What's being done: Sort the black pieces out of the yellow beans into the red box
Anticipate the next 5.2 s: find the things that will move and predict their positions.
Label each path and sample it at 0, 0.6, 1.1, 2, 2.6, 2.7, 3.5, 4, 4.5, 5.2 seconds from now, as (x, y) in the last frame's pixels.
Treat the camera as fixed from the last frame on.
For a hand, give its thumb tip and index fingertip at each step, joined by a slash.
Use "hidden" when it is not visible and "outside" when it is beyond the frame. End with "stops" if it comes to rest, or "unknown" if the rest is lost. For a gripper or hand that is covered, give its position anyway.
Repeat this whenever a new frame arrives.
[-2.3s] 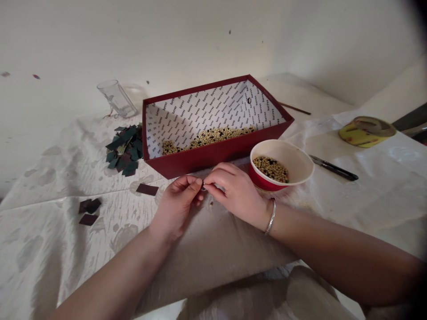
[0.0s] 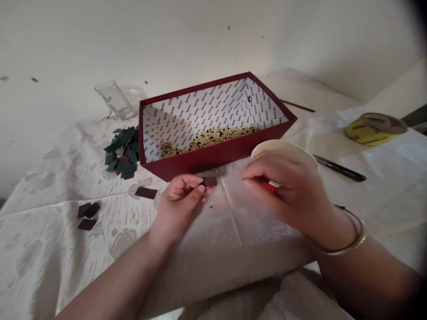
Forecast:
small dark brown rectangular piece: (209, 181) (204, 181) (210, 186) (209, 189) (208, 189) (206, 187) (197, 178) (197, 178) (198, 180) (194, 179)
left hand: (208, 186)/(200, 182) (204, 184)/(196, 178) (210, 191)/(204, 189) (210, 191)/(207, 192) (210, 191)/(206, 192) (206, 188)/(202, 189) (194, 181)/(191, 184) (192, 179)/(190, 184) (193, 180)/(192, 186) (192, 179)/(189, 183)
right hand: (245, 179)/(247, 188) (213, 206)/(204, 205) (210, 193)/(212, 201) (215, 189)/(215, 192) (214, 187)/(216, 193) (214, 189)/(214, 192) (212, 209)/(210, 213) (231, 127)/(232, 127) (234, 146)/(229, 147) (210, 187)/(207, 194)

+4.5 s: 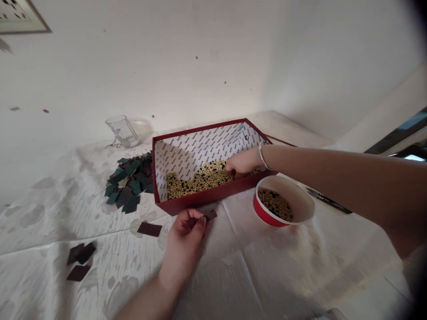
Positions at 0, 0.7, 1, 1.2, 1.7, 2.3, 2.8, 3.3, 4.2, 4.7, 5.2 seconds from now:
small dark brown rectangular piece: (209, 215) (207, 215) (206, 213) (206, 213) (207, 218) (211, 220) (214, 221) stops
left hand: (205, 216)/(204, 221) (205, 215)/(202, 220) (205, 214)/(201, 217) (204, 214)/(201, 218) (207, 215)/(204, 219) (217, 224)/(212, 224) stops
right hand: (238, 178)/(234, 179) (226, 225)/(223, 233) (220, 219)/(219, 224) (215, 218)/(217, 222) (224, 210)/(224, 215) (215, 225)/(210, 221) (218, 220)/(208, 215) (220, 220)/(219, 225) stops

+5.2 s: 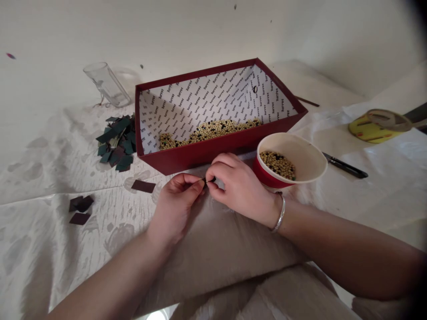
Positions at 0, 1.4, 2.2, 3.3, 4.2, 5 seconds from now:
small dark brown rectangular piece: (204, 180) (203, 175) (197, 173) (204, 179) stops
left hand: (206, 181)/(202, 184) (203, 178)/(194, 178) (197, 175)/(190, 175) (203, 181)/(200, 184) (202, 180)/(200, 183) (203, 179)/(197, 182)
right hand: (213, 178)/(210, 183) (343, 115)/(349, 105) (213, 182)/(214, 185) (210, 180)/(210, 186) (210, 181)/(210, 185) (240, 160)/(237, 161)

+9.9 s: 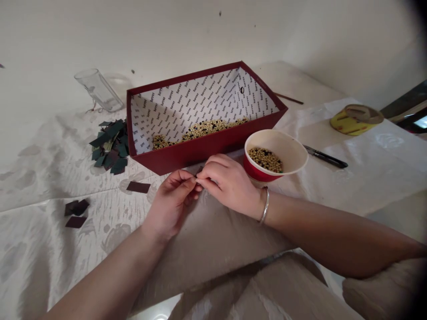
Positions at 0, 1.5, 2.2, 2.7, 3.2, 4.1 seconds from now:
small dark brown rectangular piece: (198, 172) (198, 172) (192, 171) (193, 171) (194, 171) (181, 166)
left hand: (198, 179)/(195, 182) (196, 175)/(190, 181) (192, 174)/(188, 180) (191, 175)/(187, 180) (192, 175)/(187, 181) (179, 170)/(176, 174)
right hand: (199, 175)/(203, 182) (310, 108)/(308, 107) (214, 129)/(214, 129) (217, 140)/(207, 141) (205, 124)/(212, 126) (194, 169)/(199, 178)

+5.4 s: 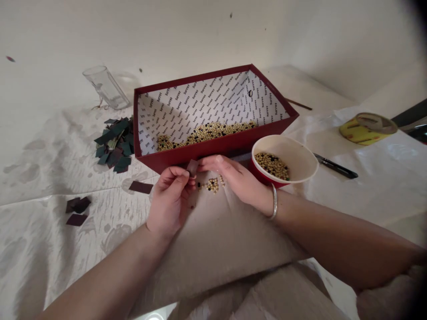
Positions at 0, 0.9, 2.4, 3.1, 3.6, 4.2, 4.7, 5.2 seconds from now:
small dark brown rectangular piece: (192, 167) (190, 168) (198, 180) (199, 179) (196, 174) (194, 170) (203, 174) (208, 179)
left hand: (190, 173)/(187, 176) (186, 173)/(184, 176) (196, 179)/(194, 185) (197, 180)/(196, 184) (193, 177)/(190, 181) (193, 175)/(188, 178) (202, 178)/(196, 179) (203, 182)/(201, 184)
right hand: (214, 156)/(201, 164) (212, 165)/(207, 173) (207, 176)/(206, 180) (204, 176)/(205, 183) (205, 179)/(204, 181) (196, 190)/(197, 190) (204, 187)/(206, 187) (206, 186)/(202, 181)

